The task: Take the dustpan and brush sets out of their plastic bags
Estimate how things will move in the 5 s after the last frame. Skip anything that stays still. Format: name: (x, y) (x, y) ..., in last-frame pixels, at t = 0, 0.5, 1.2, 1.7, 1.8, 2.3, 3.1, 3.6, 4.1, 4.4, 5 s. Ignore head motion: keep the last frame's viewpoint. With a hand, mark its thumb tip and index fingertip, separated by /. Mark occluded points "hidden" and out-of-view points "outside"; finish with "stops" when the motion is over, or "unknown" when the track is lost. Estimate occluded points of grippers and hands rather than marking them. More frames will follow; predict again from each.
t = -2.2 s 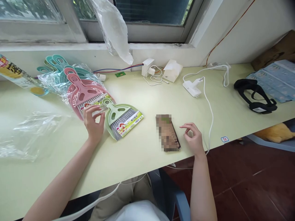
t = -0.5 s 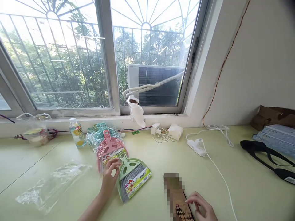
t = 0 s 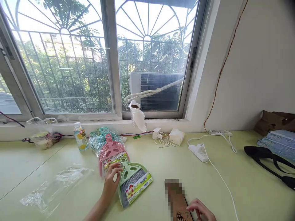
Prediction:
left hand: (119, 171)/(123, 172) (121, 171)/(123, 172) (120, 169)/(122, 167) (120, 169)/(122, 166) (120, 169)/(122, 165) (121, 169)/(124, 168) (121, 169)/(125, 169) stops

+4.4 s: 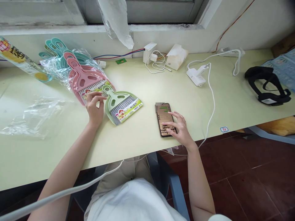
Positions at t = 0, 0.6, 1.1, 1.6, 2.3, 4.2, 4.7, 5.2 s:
left hand: (103, 100)/(106, 100) (105, 100)/(105, 101) (108, 100)/(107, 100) (108, 100)/(104, 99) (107, 100)/(106, 100) (102, 104)/(104, 106) (103, 96)/(105, 98) (100, 93)/(90, 88)
right hand: (166, 129)/(162, 125) (176, 122)/(169, 125) (176, 122)/(169, 128) (176, 121)/(169, 124) (169, 127)/(164, 127) unknown

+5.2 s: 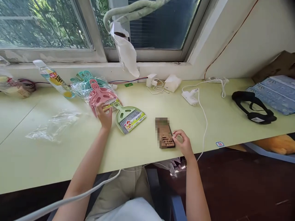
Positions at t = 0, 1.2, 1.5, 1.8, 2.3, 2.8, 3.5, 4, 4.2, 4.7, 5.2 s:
left hand: (111, 108)/(105, 103) (108, 108)/(111, 103) (108, 108)/(112, 104) (110, 106)/(112, 104) (110, 107)/(113, 105) (112, 107)/(114, 105) stops
right hand: (173, 136)/(175, 138) (171, 135)/(168, 139) (171, 135)/(166, 139) (172, 134)/(168, 138) (175, 131)/(171, 131) (171, 133)/(167, 133) (168, 138)/(163, 137) (167, 137)/(163, 133) (166, 137)/(163, 132) stops

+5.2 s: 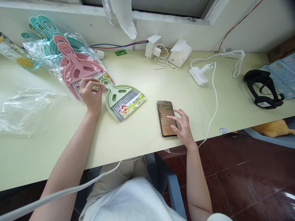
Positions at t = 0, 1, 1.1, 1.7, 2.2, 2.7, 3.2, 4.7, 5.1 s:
left hand: (103, 85)/(102, 86) (101, 85)/(102, 85) (100, 84)/(101, 84) (101, 85)/(101, 84) (99, 84)/(100, 82) (98, 85)/(101, 82) stops
right hand: (171, 125)/(167, 118) (169, 125)/(166, 119) (172, 124)/(167, 117) (170, 125)/(166, 119) (179, 121)/(170, 122) (177, 122)/(169, 127) (177, 122)/(169, 127) (177, 122)/(170, 126) (171, 126)/(165, 124)

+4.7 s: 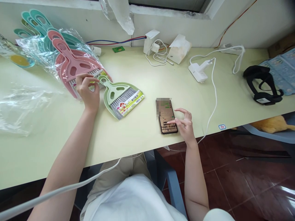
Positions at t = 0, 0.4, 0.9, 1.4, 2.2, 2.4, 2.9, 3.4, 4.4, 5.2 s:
right hand: (176, 119)/(168, 123) (169, 124)/(164, 122) (181, 118)/(171, 124) (179, 119)/(169, 125) (169, 124)/(163, 122) (171, 122)/(165, 121) (174, 121)/(166, 125) (169, 124)/(164, 123) (181, 118)/(174, 128) (173, 121)/(165, 121)

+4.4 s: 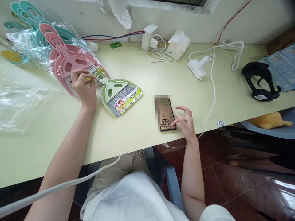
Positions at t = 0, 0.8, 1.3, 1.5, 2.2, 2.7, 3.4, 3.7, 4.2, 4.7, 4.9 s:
right hand: (179, 115)/(172, 125) (172, 118)/(163, 118) (181, 114)/(170, 114) (183, 112)/(173, 113) (185, 111)/(175, 112) (182, 116)/(177, 110) (181, 117)/(175, 111) (180, 116)/(175, 111) (181, 113)/(172, 115) (172, 117)/(165, 118) (172, 117)/(166, 123)

